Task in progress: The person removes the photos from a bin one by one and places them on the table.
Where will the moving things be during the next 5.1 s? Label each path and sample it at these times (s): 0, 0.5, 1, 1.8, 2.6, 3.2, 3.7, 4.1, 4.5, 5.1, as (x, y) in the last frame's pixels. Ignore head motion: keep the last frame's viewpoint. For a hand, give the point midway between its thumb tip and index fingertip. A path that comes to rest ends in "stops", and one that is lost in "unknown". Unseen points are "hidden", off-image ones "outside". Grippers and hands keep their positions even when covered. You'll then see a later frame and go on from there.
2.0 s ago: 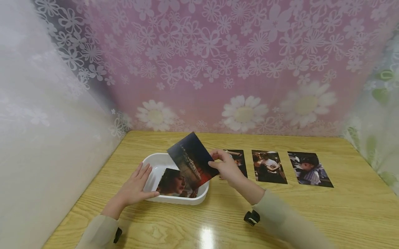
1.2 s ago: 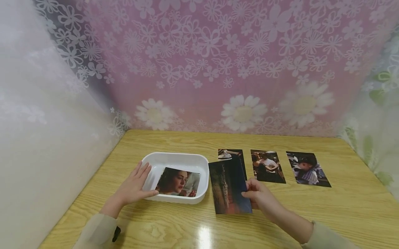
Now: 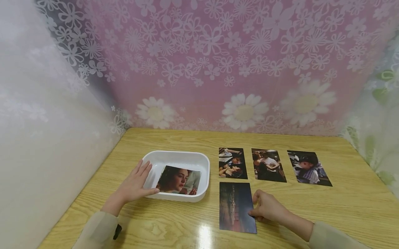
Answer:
woman's face close-up photo: (179, 181) (179, 181) (179, 181) (179, 181) (178, 181) (178, 181) (178, 179) (177, 177) (177, 176) (177, 168)
right hand: (254, 208) (252, 203) (226, 182) (186, 174) (190, 186) (188, 186) (191, 183) (190, 178) (189, 171) (194, 160)

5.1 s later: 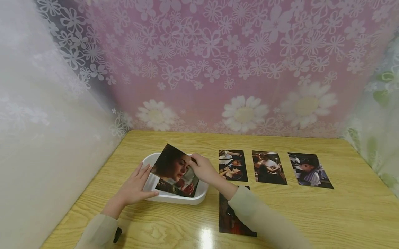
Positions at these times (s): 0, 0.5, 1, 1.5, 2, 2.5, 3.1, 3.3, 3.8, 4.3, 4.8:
woman's face close-up photo: (177, 170) (213, 162) (266, 182) (285, 207) (282, 215) stops
right hand: (194, 162) (231, 161) (281, 189) (303, 214) (300, 221) (301, 220) (295, 215) (280, 205) (223, 181) (189, 176) (192, 184)

